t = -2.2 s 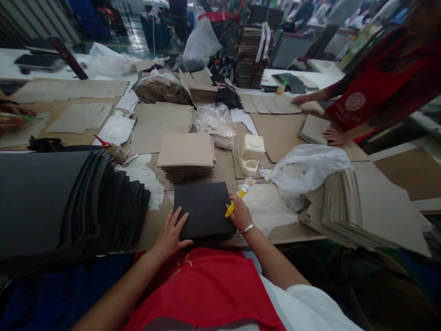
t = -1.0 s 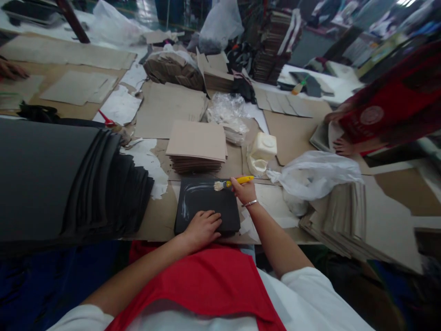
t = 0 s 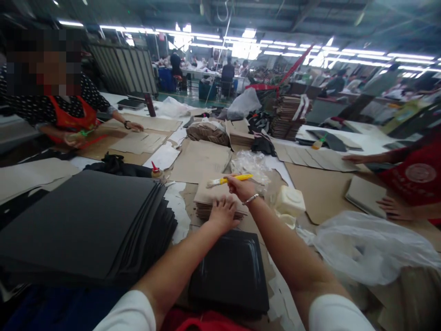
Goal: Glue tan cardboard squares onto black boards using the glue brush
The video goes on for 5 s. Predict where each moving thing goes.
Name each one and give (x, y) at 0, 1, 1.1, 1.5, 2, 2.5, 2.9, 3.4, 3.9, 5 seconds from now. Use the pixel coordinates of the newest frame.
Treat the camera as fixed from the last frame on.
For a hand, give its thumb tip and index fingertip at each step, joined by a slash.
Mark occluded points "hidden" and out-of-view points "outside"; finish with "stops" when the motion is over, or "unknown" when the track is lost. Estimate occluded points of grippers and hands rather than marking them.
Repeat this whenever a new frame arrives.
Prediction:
yellow glue brush: (231, 179) (266, 204) (269, 206) (260, 185) (290, 220) (291, 254) (267, 250) (264, 248) (263, 248) (267, 248)
tan cardboard square: (218, 191) (218, 191) (218, 191) (222, 192) (237, 170) (241, 247) (229, 257) stops
left hand: (241, 221)/(238, 202) (236, 213)/(235, 206) (236, 213)/(234, 207) (236, 213)/(233, 207) (231, 198)/(227, 198) (213, 242)/(214, 245) (205, 245)/(197, 258) (205, 245)/(196, 255) (207, 246)/(197, 256) (213, 254)/(218, 251)

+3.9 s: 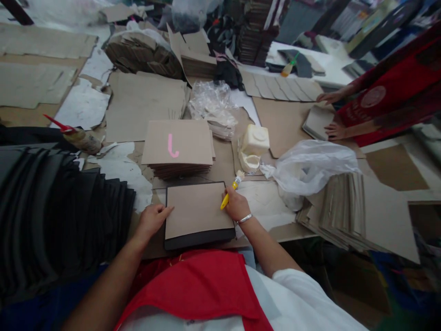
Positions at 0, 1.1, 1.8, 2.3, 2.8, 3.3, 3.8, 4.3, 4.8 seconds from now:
yellow glue brush: (231, 191) (234, 190) (206, 188) (286, 205) (264, 228) (266, 228) (264, 209) (236, 187) (226, 182)
white paper strip: hidden hidden hidden hidden hidden (254, 229) (237, 221) (198, 197) (193, 190)
left hand: (172, 206)/(164, 218) (180, 211)/(186, 207) (202, 224)/(201, 207) (203, 225)/(202, 209) (203, 226)/(201, 210) (202, 226)/(201, 209) (234, 233)/(230, 234) (178, 203)/(173, 208) (172, 190)/(170, 197)
right hand: (224, 194)/(225, 193) (222, 198)/(230, 189) (203, 185)/(203, 188) (272, 201)/(267, 195) (258, 229)/(257, 224) (258, 225)/(257, 221) (250, 210)/(250, 203) (226, 187)/(229, 184) (217, 184)/(219, 179)

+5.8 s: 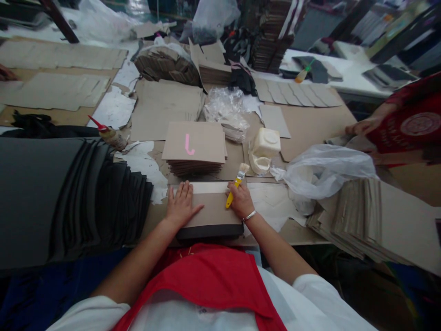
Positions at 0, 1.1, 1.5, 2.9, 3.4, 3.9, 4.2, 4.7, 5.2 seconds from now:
yellow glue brush: (236, 186) (229, 191) (249, 192) (202, 237) (222, 225) (252, 206) (249, 202) (289, 184) (272, 164)
black board: (28, 198) (28, 198) (28, 198) outside (133, 227) (211, 211) stops
left hand: (200, 203)/(192, 185) (224, 211)/(219, 191) (203, 212)/(198, 196) (19, 268)/(1, 232) (186, 285)/(195, 273) (198, 202)/(196, 192) (204, 240)/(208, 210) (192, 236)/(203, 215) (195, 200)/(196, 187)
right hand: (229, 192)/(227, 188) (231, 203)/(224, 194) (241, 196)/(242, 191) (185, 248)/(189, 240) (207, 229)/(214, 221) (244, 209)/(245, 205) (242, 209)/(242, 204) (282, 177)/(275, 177) (268, 163)/(266, 163)

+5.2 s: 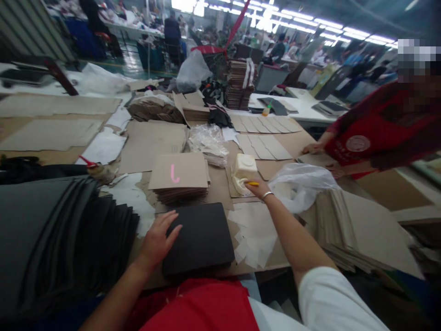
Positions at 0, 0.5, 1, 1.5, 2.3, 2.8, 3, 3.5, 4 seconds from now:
yellow glue brush: (249, 184) (261, 186) (270, 191) (171, 161) (212, 151) (240, 162) (238, 168) (212, 173) (243, 204)
tan cardboard square: (178, 171) (178, 171) (178, 171) (178, 171) (178, 171) (179, 171) (178, 170) (154, 143) (193, 192)
pink J-shaped scrap: (173, 174) (172, 178) hidden hidden hidden hidden hidden (143, 239) (143, 239)
left hand: (179, 227)/(181, 214) (173, 190)/(173, 190) (158, 236)/(155, 239) (189, 189)/(191, 184) (190, 187)/(187, 182) (189, 186)/(186, 184) (189, 183)/(188, 185) (128, 151)/(130, 149) (149, 204)/(149, 195)
right hand: (246, 184)/(245, 183) (255, 183)/(254, 183) (264, 188)/(262, 191) (162, 158)/(167, 163) (208, 150)/(208, 155) (235, 156)/(231, 158) (232, 164)/(228, 162) (201, 173)/(202, 173) (229, 205)/(234, 202)

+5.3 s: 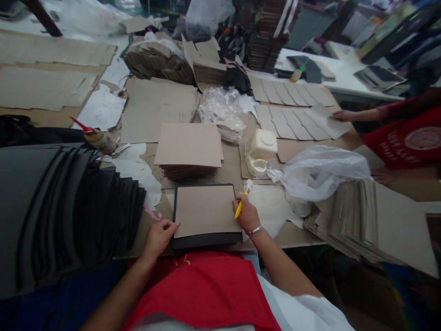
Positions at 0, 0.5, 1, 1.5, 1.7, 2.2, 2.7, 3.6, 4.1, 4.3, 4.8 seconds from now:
yellow glue brush: (243, 200) (241, 199) (240, 197) (267, 202) (253, 201) (215, 187) (268, 201) (267, 211) (263, 205) (259, 209) (268, 218)
white paper strip: hidden hidden hidden hidden hidden hidden hidden hidden hidden (252, 216) (241, 210)
left hand: (179, 223)/(176, 231) (180, 222)/(175, 230) (177, 221)/(180, 211) (199, 229)/(197, 220) (206, 230)/(202, 215) (206, 229)/(203, 212) (207, 229)/(204, 214) (208, 229)/(205, 215) (208, 229)/(205, 215) (207, 230)/(204, 215) (241, 210)/(237, 212)
right hand: (234, 202)/(235, 200) (233, 203)/(234, 201) (231, 203)/(235, 198) (257, 199)/(259, 193) (251, 194)/(242, 192) (209, 186)/(210, 188) (257, 195)/(254, 195) (264, 209)/(261, 204) (258, 209)/(255, 204) (256, 210)/(253, 205) (255, 221)/(253, 215)

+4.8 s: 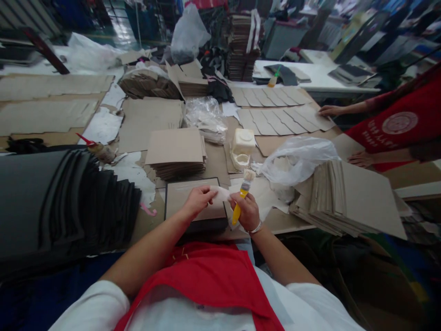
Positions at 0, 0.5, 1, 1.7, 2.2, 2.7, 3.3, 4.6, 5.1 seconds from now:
yellow glue brush: (242, 197) (220, 187) (220, 181) (216, 175) (222, 178) (216, 183) (217, 189) (267, 192) (215, 183)
white paper strip: (221, 194) (193, 203) (190, 190) (191, 185) stops
left hand: (218, 191)/(216, 195) (181, 199)/(182, 205) (170, 189)/(172, 197) (171, 186)/(171, 193) (178, 188)/(174, 181) (178, 209)/(171, 193) (192, 204)/(190, 202) (202, 203)/(195, 186) (179, 212)/(178, 199)
right hand: (232, 201)/(230, 196) (208, 199)/(211, 192) (209, 187)/(213, 184) (208, 180)/(211, 177) (211, 182)/(213, 178) (214, 189)/(210, 188) (214, 195)/(211, 193) (259, 193)/(258, 186) (214, 192)/(211, 186)

